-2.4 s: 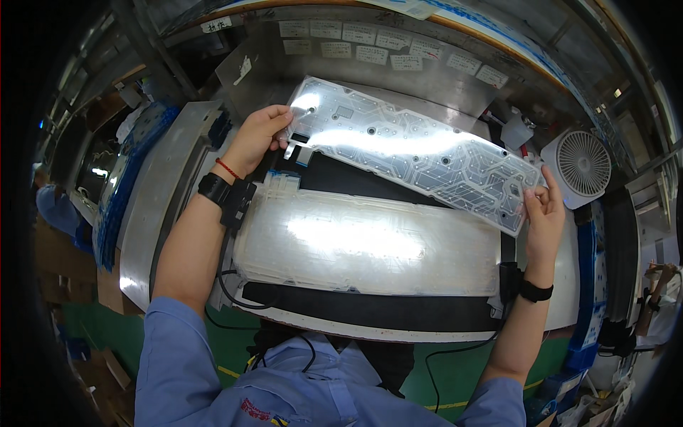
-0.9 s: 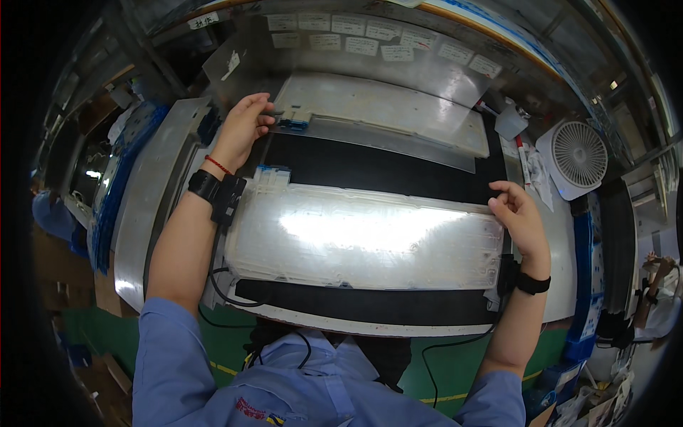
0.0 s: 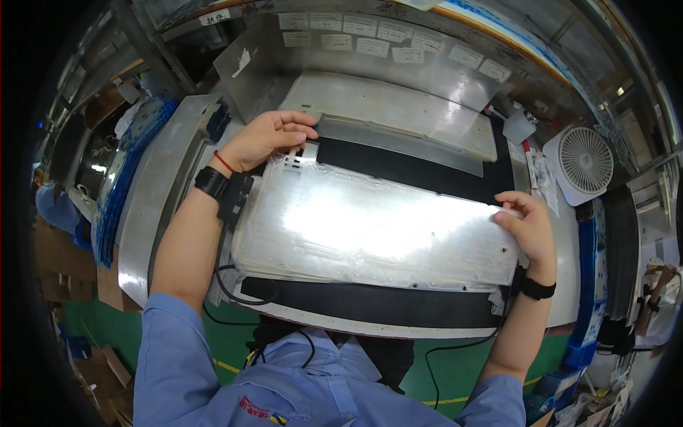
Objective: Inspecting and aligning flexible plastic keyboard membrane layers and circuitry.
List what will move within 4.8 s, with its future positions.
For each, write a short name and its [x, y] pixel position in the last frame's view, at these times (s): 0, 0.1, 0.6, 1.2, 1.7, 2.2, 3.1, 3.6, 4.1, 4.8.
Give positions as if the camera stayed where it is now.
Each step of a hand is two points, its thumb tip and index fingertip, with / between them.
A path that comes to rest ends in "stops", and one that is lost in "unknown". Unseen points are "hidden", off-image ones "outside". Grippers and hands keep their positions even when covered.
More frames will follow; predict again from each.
clear keyboard circuit membrane: [384, 224] [384, 225] [387, 219] [400, 156] [404, 146] [407, 137] [412, 142] [413, 150] [395, 111] [395, 111]
left hand: [306, 134]/[315, 125] [306, 140]/[315, 123] [297, 111]/[310, 115] [283, 101]/[291, 107] [279, 99]/[287, 104] [277, 94]/[284, 100] [277, 94]/[286, 96] [290, 109]/[295, 110] [272, 97]/[281, 95] [278, 100]/[281, 100]
right hand: [498, 212]/[499, 206] [495, 216]/[496, 206] [507, 202]/[508, 199] [525, 185]/[520, 182] [526, 186]/[518, 189] [534, 184]/[523, 185] [533, 185]/[536, 171] [535, 185]/[537, 171] [506, 201]/[506, 183] [499, 212]/[497, 203]

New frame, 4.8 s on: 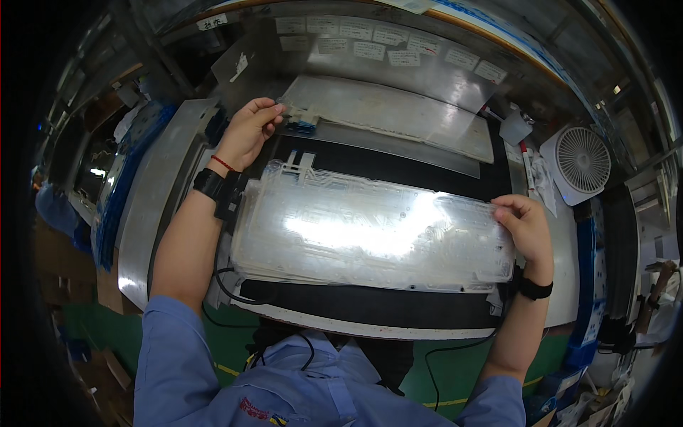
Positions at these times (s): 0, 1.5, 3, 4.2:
clear keyboard circuit membrane: [382, 230] [396, 175] [408, 126] [393, 112]
left hand: [276, 104]/[280, 104] [294, 111]/[303, 121] [272, 96]/[282, 101] [274, 96]/[285, 98]
right hand: [496, 213]/[494, 204] [514, 194]/[512, 190] [529, 185]/[520, 188] [536, 183]/[533, 171]

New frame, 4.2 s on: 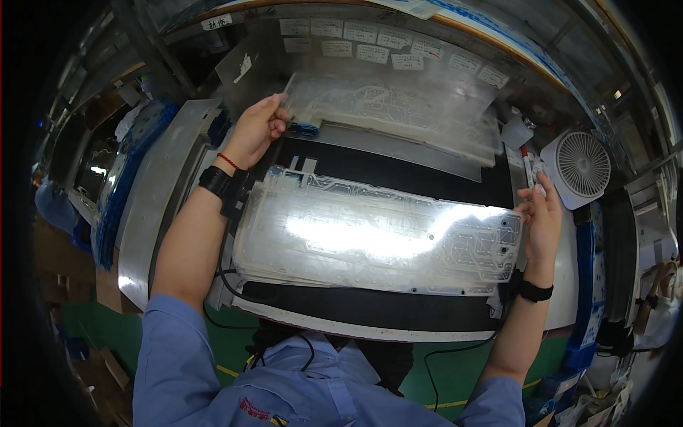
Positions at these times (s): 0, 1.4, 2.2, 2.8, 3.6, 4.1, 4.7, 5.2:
clear keyboard circuit membrane: [384, 235] [404, 155] [411, 161] [411, 139] [394, 119] [394, 119] [394, 119] hidden
clear keyboard circuit membrane: hidden [372, 242] [372, 242] [372, 242] [372, 242] [372, 242] [392, 178] [401, 157]
left hand: [277, 98]/[288, 100] [289, 109]/[295, 116] [267, 91]/[280, 96] [284, 108]/[292, 108] [275, 100]/[281, 99] [274, 100]/[282, 99] [288, 104]/[301, 116] [285, 103]/[294, 109]
right hand: [536, 187]/[534, 175] [529, 187]/[521, 189] [547, 187]/[536, 186] [538, 187]/[540, 175] [498, 204]/[495, 202] [490, 219]/[489, 211] [502, 208]/[502, 204] [520, 192]/[512, 195]

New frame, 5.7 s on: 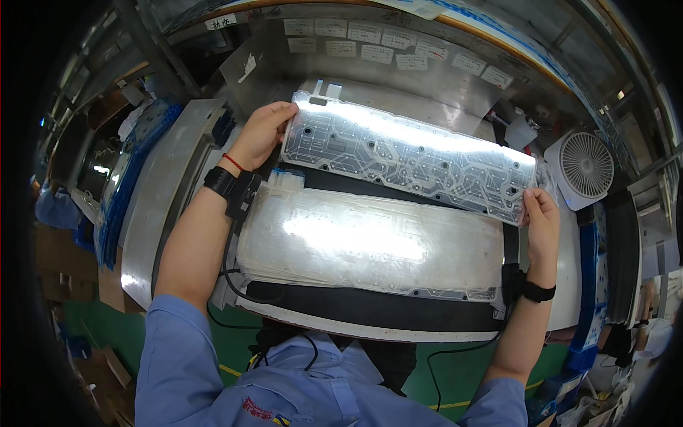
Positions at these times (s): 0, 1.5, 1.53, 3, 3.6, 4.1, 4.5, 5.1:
clear keyboard circuit membrane: [411, 158] [412, 147] [412, 146] [403, 118] stops
clear keyboard circuit membrane: [376, 243] [376, 243] [376, 243] [377, 243] [404, 178] [411, 157] [414, 153] [465, 40]
left hand: [293, 106]/[300, 114] [277, 94]/[289, 101] [280, 95]/[291, 102] [276, 99]/[287, 101] [304, 116]/[309, 124] [293, 105]/[301, 111] [292, 106]/[299, 112] outside
right hand: [529, 191]/[522, 196] [542, 190]/[537, 184] [540, 191]/[537, 184] [492, 238]/[493, 233] [514, 200]/[513, 198] [532, 190]/[524, 193] [536, 189]/[527, 195] [556, 185]/[534, 180]

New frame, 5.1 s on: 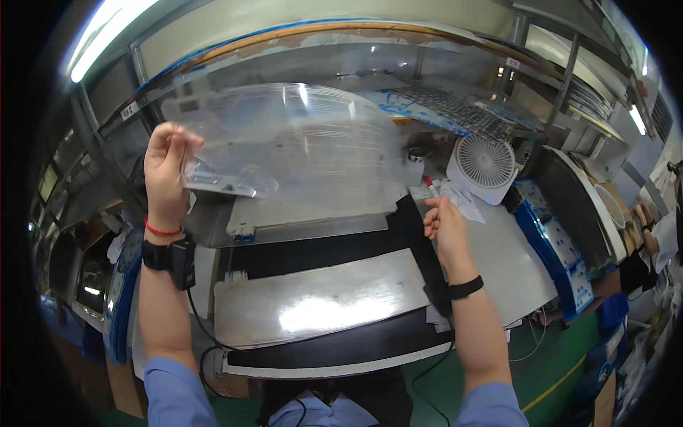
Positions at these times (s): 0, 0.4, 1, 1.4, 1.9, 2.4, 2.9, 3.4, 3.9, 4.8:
clear keyboard circuit membrane: [293, 144] [367, 90] [452, 74] [422, 19] [417, 23] hidden hidden hidden hidden hidden
clear keyboard circuit membrane: [326, 299] [326, 299] [326, 299] [326, 299] [326, 299] [326, 299] [326, 299] [322, 296] [323, 286] [322, 243]
left hand: [177, 136]/[183, 131] [245, 41]/[254, 36] [292, 17]/[299, 20] [360, 1]/[365, 7] [319, 84]/[330, 91] [216, 217]/[226, 215] [222, 224]/[232, 223] [233, 232]/[245, 232] [251, 248]/[255, 241] [235, 228]/[244, 232]
right hand: [446, 197]/[427, 204] [455, 198]/[434, 199] [452, 199]/[434, 199] [449, 199]/[432, 201] [395, 242]/[399, 239] [397, 247]/[401, 239] [405, 247]/[404, 236] [409, 244]/[406, 240] [412, 242]/[408, 235] [424, 221]/[422, 219]

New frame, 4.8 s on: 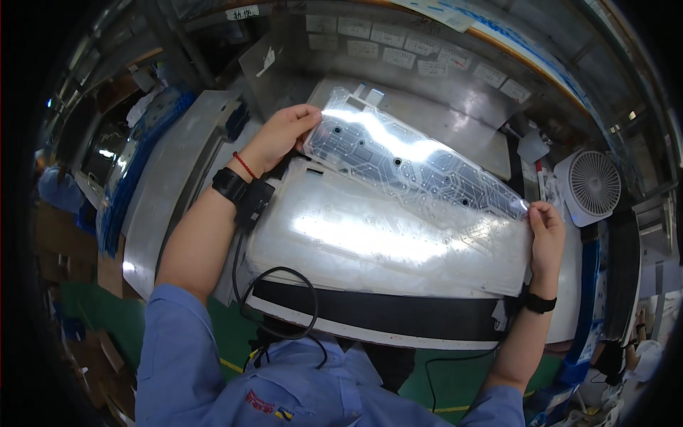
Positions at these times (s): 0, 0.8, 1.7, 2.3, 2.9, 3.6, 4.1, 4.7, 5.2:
clear keyboard circuit membrane: [416, 173] [426, 149] [439, 137] [427, 155] [418, 124] [414, 120] [410, 115] [418, 124] [418, 124]
left hand: [316, 114]/[326, 122] [307, 108]/[314, 113] [298, 99]/[305, 104] [312, 116]/[318, 114] [297, 100]/[305, 97] [299, 100]/[306, 102] [301, 103]/[308, 107] [302, 102]/[305, 96] [296, 100]/[307, 101]
right hand: [532, 209]/[531, 206] [540, 204]/[533, 203] [550, 204]/[543, 203] [541, 206]/[546, 191] [521, 213]/[522, 202] [508, 227]/[507, 223] [507, 225]/[507, 224] [506, 228]/[508, 225] [514, 223]/[516, 221]

